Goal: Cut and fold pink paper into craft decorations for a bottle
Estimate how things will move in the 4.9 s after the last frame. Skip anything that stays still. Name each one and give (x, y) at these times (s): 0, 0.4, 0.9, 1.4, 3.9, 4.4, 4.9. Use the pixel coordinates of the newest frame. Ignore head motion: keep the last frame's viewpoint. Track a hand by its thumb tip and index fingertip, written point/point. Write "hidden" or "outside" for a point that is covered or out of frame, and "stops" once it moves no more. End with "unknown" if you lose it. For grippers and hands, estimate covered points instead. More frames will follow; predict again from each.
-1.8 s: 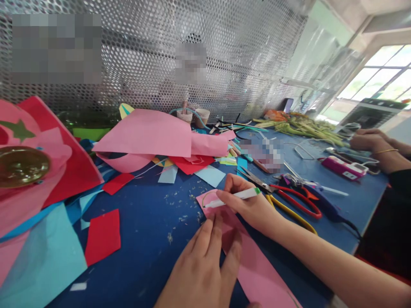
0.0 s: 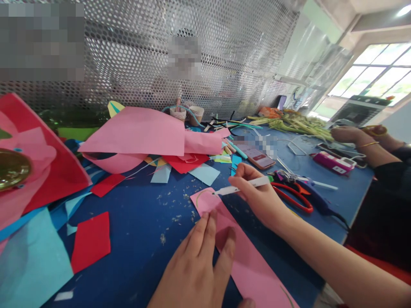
pink paper strip with drawn curves: (245, 255) (245, 255) (236, 252) (217, 238) (158, 202) (168, 204) (172, 205)
white marker with green end: (243, 186) (229, 197) (283, 165) (235, 181) stops
scissors with yellow and red handles: (276, 189) (276, 189) (276, 189) (276, 189) (214, 187) stops
left hand: (241, 297)/(233, 234) (239, 297)/(234, 236) (218, 270)/(233, 233) (217, 249)/(209, 221) (164, 137)/(163, 149) (167, 144)/(162, 144) (170, 146)/(163, 149)
right hand: (227, 180)/(240, 187) (211, 193)/(226, 198) (263, 151)/(265, 164) (242, 194)/(231, 176) (196, 236)/(180, 186) (213, 222)/(189, 206) (223, 215)/(187, 201)

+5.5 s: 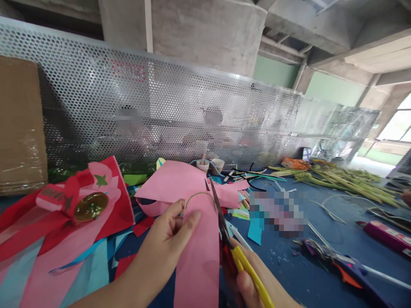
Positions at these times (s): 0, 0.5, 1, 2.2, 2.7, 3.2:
pink paper strip with drawn curves: (199, 255) (189, 253) (191, 249) (173, 240) (167, 232) (153, 234)
left hand: (203, 210)/(194, 207) (201, 205)/(194, 209) (197, 203)/(185, 221) (193, 195)/(184, 214) (190, 195)/(183, 211) (186, 196)/(183, 212)
right hand: (236, 279)/(213, 266) (241, 276)/(226, 268) (246, 272)/(224, 266) (252, 276)/(231, 269) (246, 274)/(231, 273) (243, 281)/(235, 276)

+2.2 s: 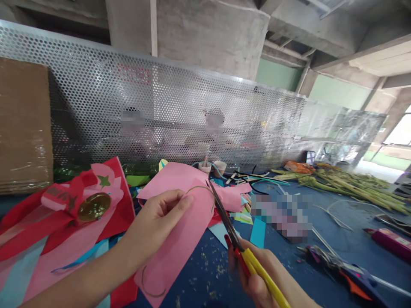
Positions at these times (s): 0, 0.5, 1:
pink paper strip with drawn curves: (176, 243) (170, 234) (156, 236)
right hand: (256, 283)/(234, 275) (250, 281)/(233, 278) (246, 288)/(237, 282)

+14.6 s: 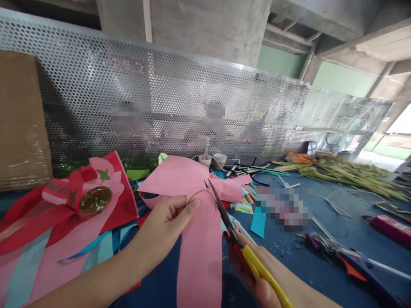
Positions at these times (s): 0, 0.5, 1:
right hand: (251, 291)/(221, 260) (253, 298)/(216, 236) (257, 303)/(216, 250)

